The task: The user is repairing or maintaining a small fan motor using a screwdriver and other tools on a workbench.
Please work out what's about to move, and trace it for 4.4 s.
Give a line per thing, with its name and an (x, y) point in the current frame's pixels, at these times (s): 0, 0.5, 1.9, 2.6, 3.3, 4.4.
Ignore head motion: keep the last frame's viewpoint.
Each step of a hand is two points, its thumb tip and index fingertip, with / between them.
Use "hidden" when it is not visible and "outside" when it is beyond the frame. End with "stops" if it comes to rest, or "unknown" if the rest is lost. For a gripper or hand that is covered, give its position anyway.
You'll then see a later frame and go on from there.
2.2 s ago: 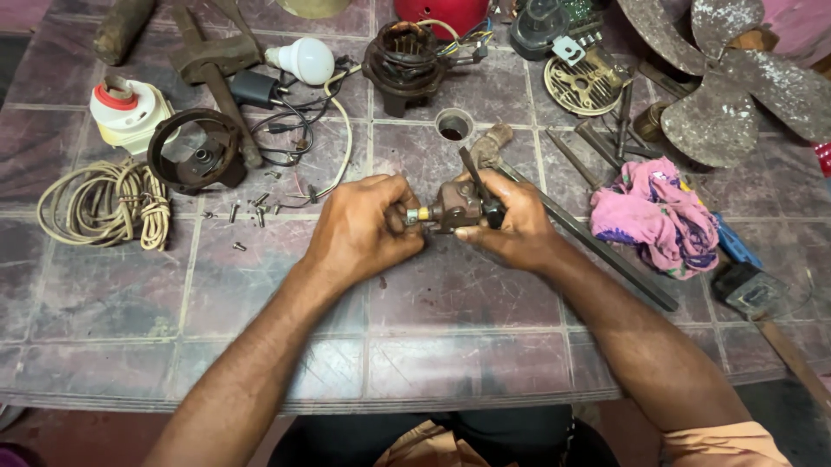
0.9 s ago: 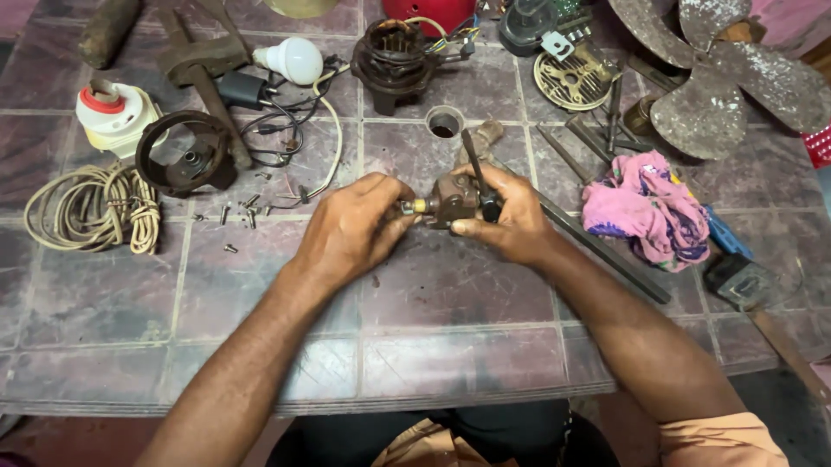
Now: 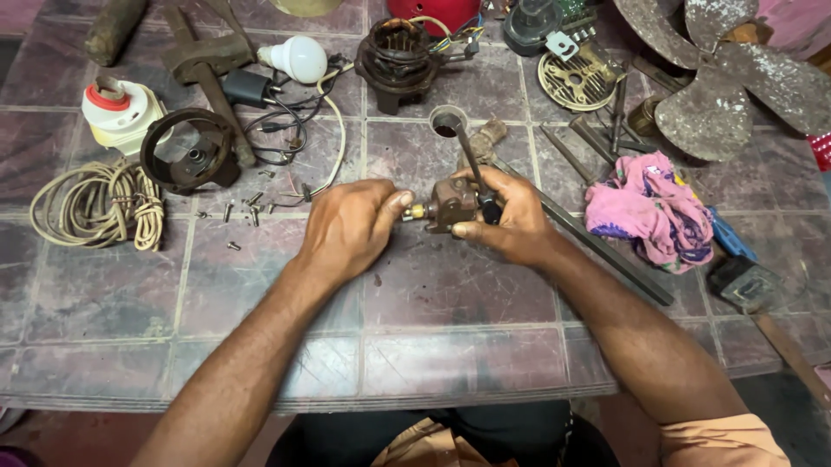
rusty metal fan gearbox with yellow-banded shaft: (452, 204) (453, 201) (451, 197) (452, 199) (463, 195) (406, 209)
black-handled flat screwdriver: (478, 182) (484, 179) (501, 164) (499, 166) (512, 163) (471, 215)
left hand: (410, 202)/(391, 209) (414, 223)/(404, 199) (411, 210)/(395, 199) (415, 215)/(401, 201) (425, 226)/(420, 191) (429, 241)/(412, 179)
right hand: (457, 233)/(454, 185) (456, 225)/(452, 179) (463, 223)/(470, 175) (464, 223)/(469, 178) (474, 213)/(477, 171) (471, 235)/(471, 205)

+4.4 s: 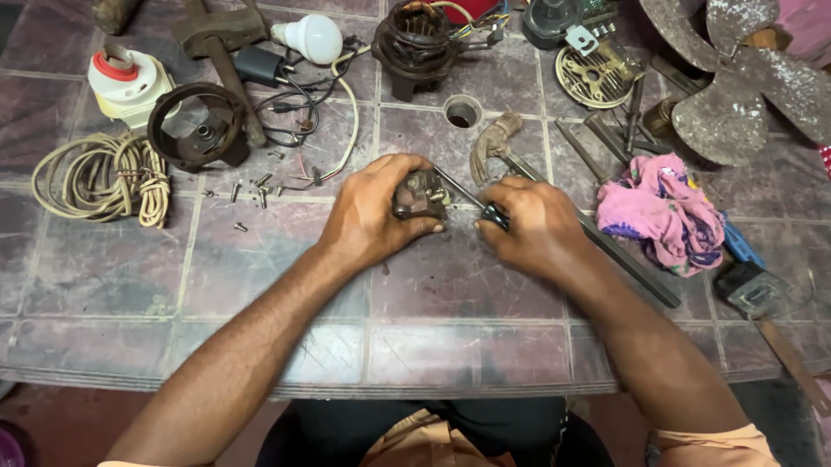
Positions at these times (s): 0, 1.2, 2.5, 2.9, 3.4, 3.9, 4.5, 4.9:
rusty metal fan gearbox with yellow-banded shaft: (418, 195) (429, 194) (431, 216) (434, 227) (433, 227) (431, 227) (418, 199) (406, 185)
black-handled flat screwdriver: (482, 205) (478, 209) (489, 201) (484, 212) (479, 209) (477, 209) (486, 181) (487, 176)
left hand: (440, 229)/(427, 164) (436, 192)/(431, 176) (454, 231)/(446, 203) (448, 237)/(438, 222) (458, 248)/(437, 222) (461, 251)/(453, 208) (424, 187)/(420, 161) (395, 164)/(384, 143)
right hand: (481, 225)/(483, 194) (445, 244)/(458, 206) (466, 218)/(473, 204) (465, 230)/(470, 218) (461, 234)/(465, 213) (465, 233)/(465, 216) (502, 211)/(477, 185) (503, 194)/(504, 168)

